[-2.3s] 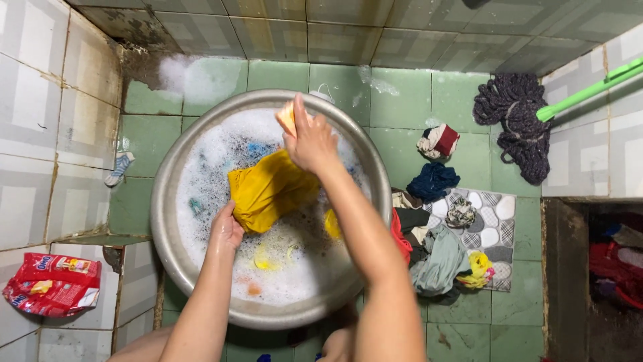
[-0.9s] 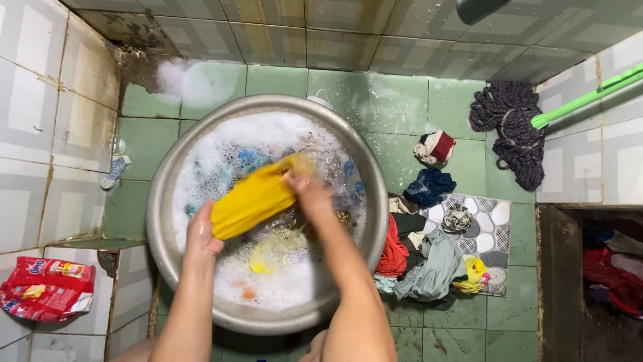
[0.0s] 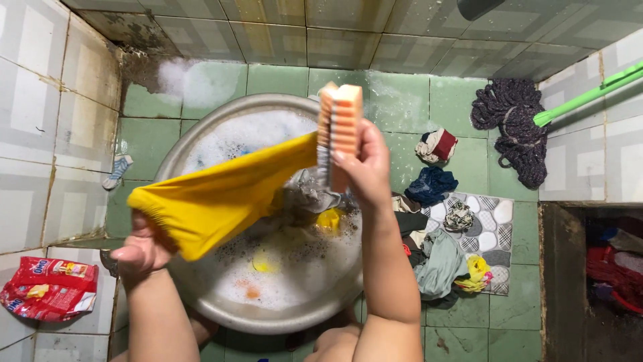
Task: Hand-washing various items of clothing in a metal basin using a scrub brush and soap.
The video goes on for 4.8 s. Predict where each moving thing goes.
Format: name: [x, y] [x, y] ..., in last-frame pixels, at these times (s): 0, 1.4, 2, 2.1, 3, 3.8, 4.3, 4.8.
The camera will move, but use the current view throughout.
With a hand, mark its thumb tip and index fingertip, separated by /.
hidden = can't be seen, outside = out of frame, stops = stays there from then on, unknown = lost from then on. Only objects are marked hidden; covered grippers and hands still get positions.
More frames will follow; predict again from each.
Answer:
mustard yellow garment: [226, 198] [282, 197] [261, 221] [278, 199] [281, 187] [230, 215] [283, 192] [280, 194]
orange scrub brush: [340, 136] [331, 154] [338, 124] [344, 103] [302, 199] [322, 161] [242, 213] [272, 196]
left hand: [120, 254]/[156, 191] [232, 204]/[251, 203] [205, 238]/[237, 207] [221, 209]/[235, 191] [232, 210]/[255, 193] [137, 224]/[200, 185] [246, 214]/[258, 210] [238, 210]/[257, 206]
right hand: [336, 154]/[343, 124] [320, 170]/[340, 158] [334, 151]/[341, 132] [334, 132]/[346, 110] [297, 206]/[302, 203] [327, 195]/[341, 161] [260, 226]/[254, 201] [281, 214]/[282, 191]

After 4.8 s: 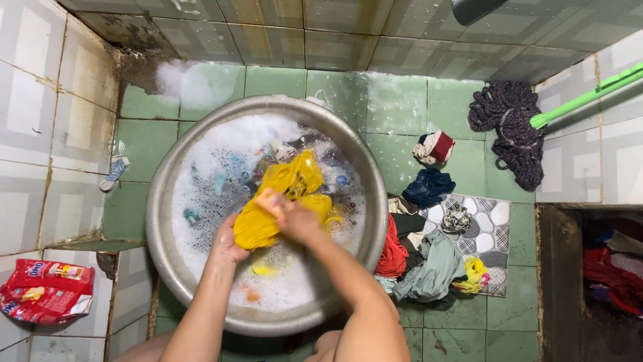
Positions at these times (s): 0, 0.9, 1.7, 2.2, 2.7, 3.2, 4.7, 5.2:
mustard yellow garment: [279, 197] [295, 209] [226, 210] [229, 216] [221, 232] [218, 222] [327, 195] [229, 226]
orange scrub brush: [271, 203] [319, 147] stops
left hand: [237, 213]/[257, 209] [259, 233]/[259, 232] [204, 203]/[227, 189] [214, 205]/[232, 203] [192, 205]/[224, 179] [216, 202]/[235, 205] [234, 204]/[241, 203] [215, 202]/[243, 195]
right hand: [280, 217]/[281, 194] [302, 195]/[305, 190] [243, 217]/[229, 193] [215, 240]/[221, 230] [221, 218]/[226, 204] [209, 264]/[199, 258] [298, 189]/[304, 187] [250, 200]/[239, 193]

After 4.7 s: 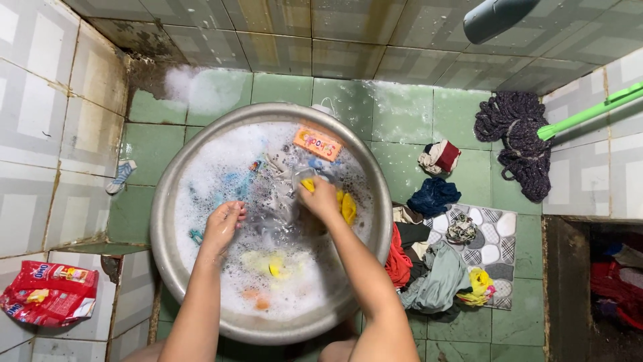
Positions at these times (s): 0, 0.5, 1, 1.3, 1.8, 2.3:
mustard yellow garment: [330, 197] [233, 227] [233, 219] [234, 212] [274, 219] [407, 251]
left hand: [238, 205]/[244, 204] [218, 203]/[247, 197] [204, 207]/[233, 188] [255, 227]/[256, 215] [254, 204]/[256, 198] [223, 200]/[229, 198]
right hand: [301, 191]/[307, 189] [254, 201]/[243, 194] [220, 244]/[222, 213] [219, 247]/[217, 236] [275, 200]/[288, 199] [424, 235]/[432, 233]

